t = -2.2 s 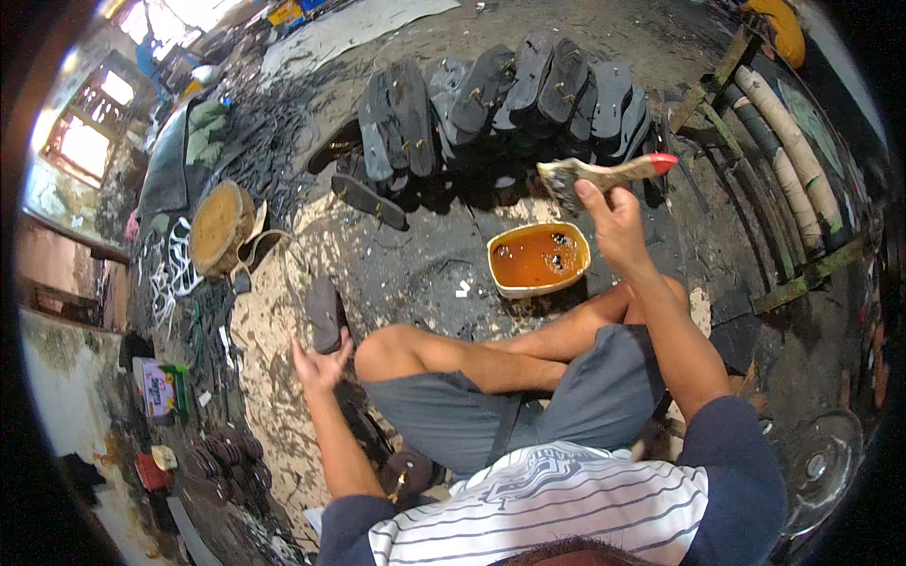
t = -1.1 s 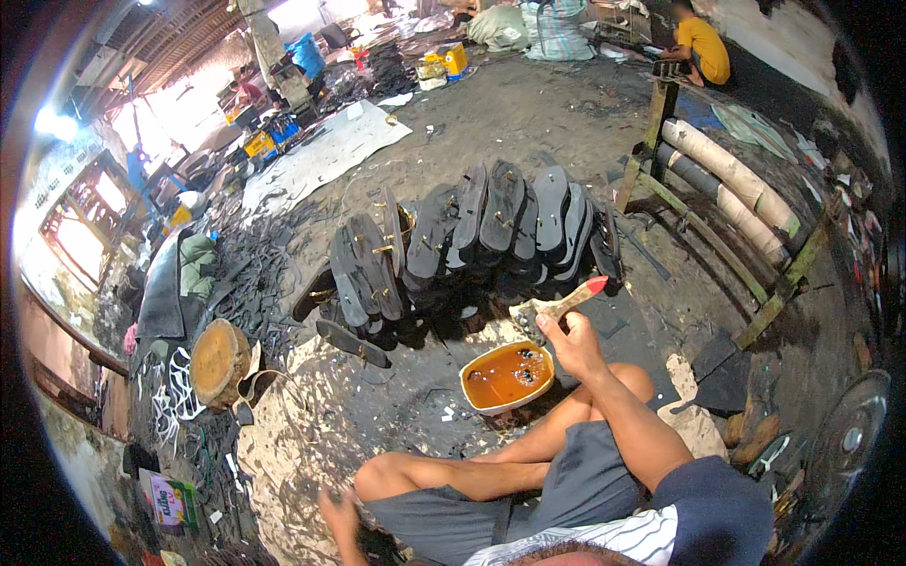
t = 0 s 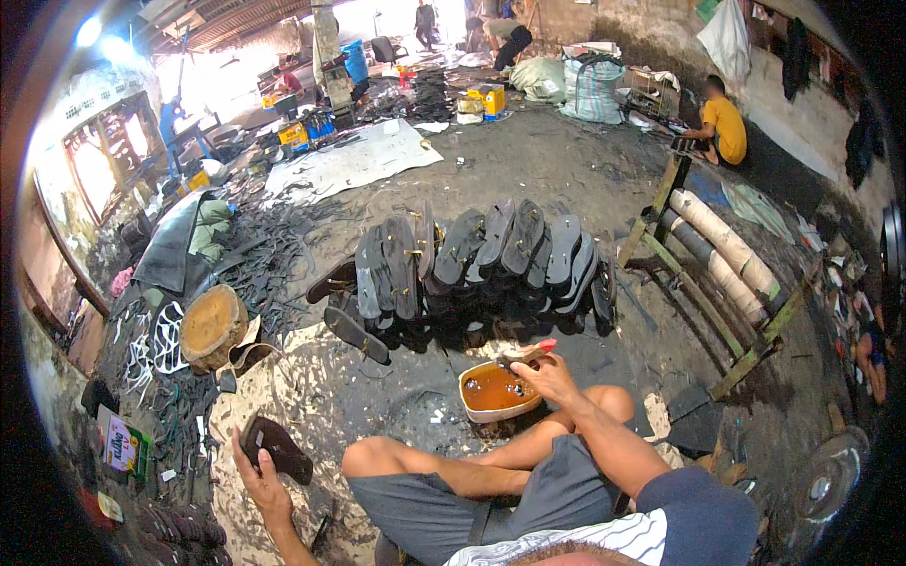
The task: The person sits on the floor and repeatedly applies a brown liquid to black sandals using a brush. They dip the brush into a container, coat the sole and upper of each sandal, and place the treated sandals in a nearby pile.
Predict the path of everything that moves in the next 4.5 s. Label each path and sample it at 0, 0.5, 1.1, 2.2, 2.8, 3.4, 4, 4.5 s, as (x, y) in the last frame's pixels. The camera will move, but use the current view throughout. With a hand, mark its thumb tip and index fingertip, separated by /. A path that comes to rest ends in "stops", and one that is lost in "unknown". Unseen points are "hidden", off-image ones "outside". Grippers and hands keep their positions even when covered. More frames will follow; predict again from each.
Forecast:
red-tipped wooden brush: (525, 355) (515, 331) (503, 332) (442, 355) (515, 329) (460, 359) (461, 376) (504, 329)
black-soled sandal: (278, 449) (346, 480) (370, 463) (438, 421) (420, 450) (457, 437) (453, 432) (477, 475)
left hand: (258, 450)/(236, 430) (327, 436)/(317, 419) (398, 482)/(340, 442) (366, 415)/(395, 382) (368, 434)/(402, 419) (401, 417)/(430, 392) (398, 408)/(428, 387) (420, 460)/(465, 445)
right hand: (513, 367)/(515, 356) (516, 351)/(516, 337) (501, 355)/(500, 342) (434, 390)/(433, 367) (505, 353)/(504, 338) (449, 384)/(449, 367) (449, 400)/(449, 382) (487, 344)/(484, 334)

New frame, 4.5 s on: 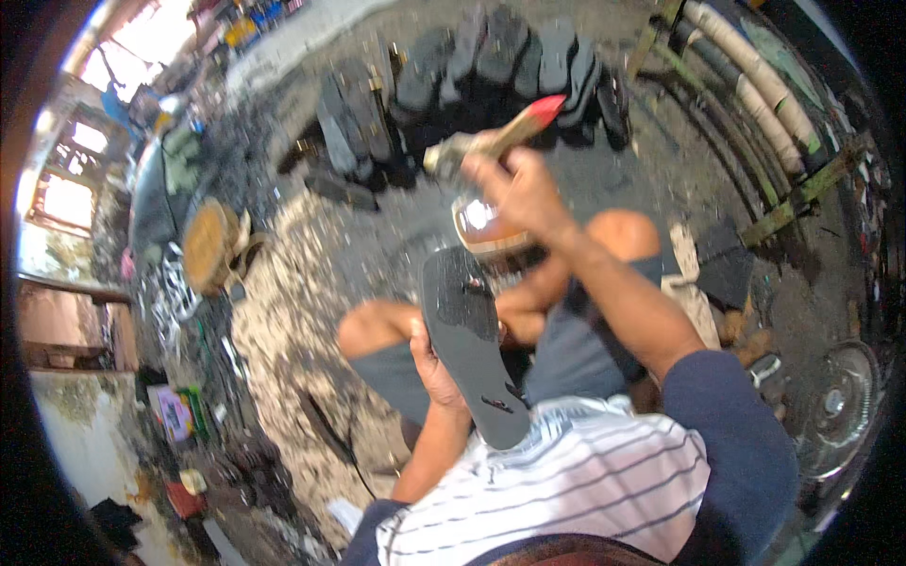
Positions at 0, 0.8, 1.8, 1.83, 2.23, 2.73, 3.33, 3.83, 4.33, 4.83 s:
red-tipped wooden brush: (490, 143) (421, 246) (486, 136) (506, 130) (575, 117) (579, 140) (547, 152) (542, 153) (497, 193) (579, 132)
black-soled sandal: (471, 344) (395, 232) (276, 285) (285, 296) (283, 224) (437, 23) stops
black-soled sandal with gold strap: hidden hidden hidden hidden hidden hidden hidden (277, 366) (355, 357) (392, 333)
left hand: (408, 327)/(461, 298) (331, 243)/(368, 204) (253, 289)/(280, 269) (261, 303)/(289, 283) (291, 280)/(300, 275) (401, 78)/(408, 81) (421, 396)/(405, 384) (266, 381)/(262, 369) (343, 376)/(332, 358) (414, 358)/(347, 314)
right hand: (470, 165)/(466, 153) (415, 281)/(408, 248) (453, 179)/(451, 160) (477, 159)/(476, 144) (554, 124)/(550, 120) (561, 145)/(559, 144) (529, 158)/(527, 158) (528, 162)/(528, 163) (501, 208)/(504, 194) (582, 147)/(584, 133)

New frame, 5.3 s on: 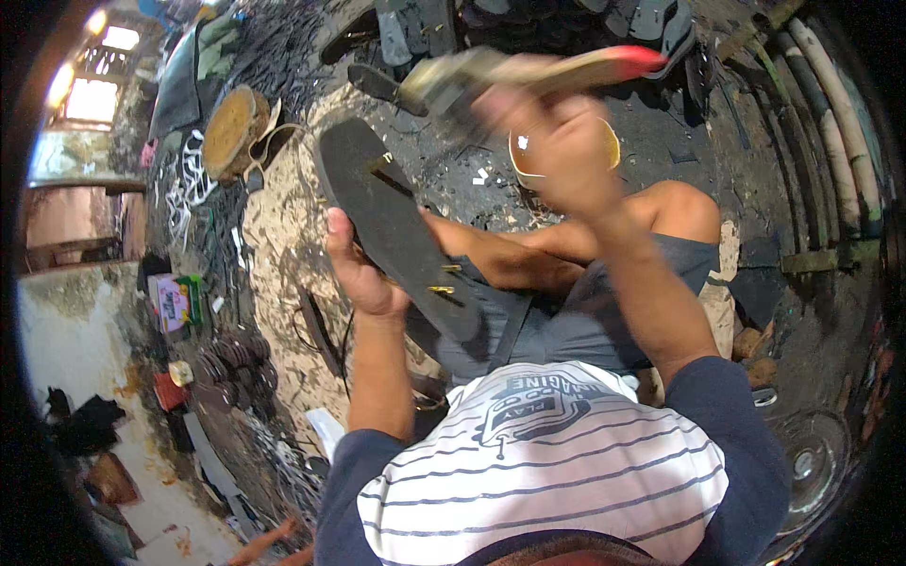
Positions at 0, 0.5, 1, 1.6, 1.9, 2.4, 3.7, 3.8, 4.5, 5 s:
red-tipped wooden brush: (521, 79) (460, 105) (499, 108) (618, 100) (642, 46) (479, 128) (479, 102) (539, 35) (685, 65) (663, 78)
black-soled sandal with gold strap: (396, 226) (457, 224) (474, 224) (469, 225) (436, 140) (442, 114) (331, 104) (287, 139) (313, 136) outside
left hand: (329, 221)/(373, 186) (360, 217)/(407, 169) (390, 221)/(451, 181) (418, 244)/(468, 223) (386, 144)/(426, 121) (389, 113)/(438, 91) (298, 123)/(343, 106) (270, 155)/(308, 135) (315, 197)/(322, 187) outside
right hand: (503, 107)/(505, 91) (450, 167)/(433, 134) (491, 150)/(486, 128) (610, 119)/(610, 102) (602, 81)/(604, 66) (474, 158)/(461, 126) (460, 130)/(452, 107) (507, 65)/(501, 46) (662, 57)/(650, 55) (661, 76)/(652, 80)

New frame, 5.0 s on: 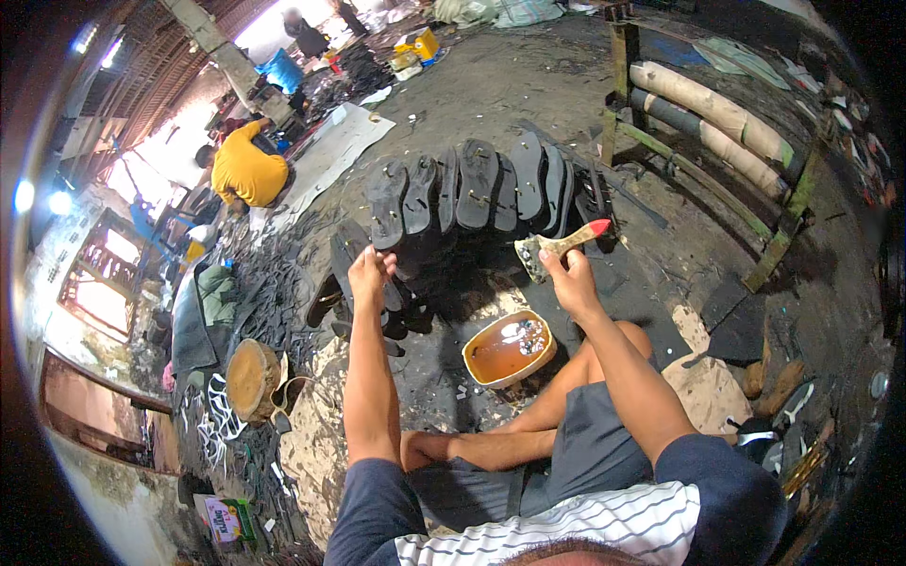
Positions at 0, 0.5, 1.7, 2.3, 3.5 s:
red-tipped wooden brush: (558, 246) (525, 271) (551, 235) (530, 248) (441, 385)
black-soled sandal with gold strap: (436, 545) (448, 552) (402, 496) (434, 464) (434, 449)
left hand: (379, 241)/(387, 241) (466, 535)/(427, 539) (422, 493)/(390, 460) (461, 477)/(414, 440) (384, 439)/(408, 405)
right hand: (554, 248)/(553, 252) (515, 286)/(514, 281) (545, 263)/(539, 249) (514, 262)/(511, 252) (434, 405)/(426, 390)

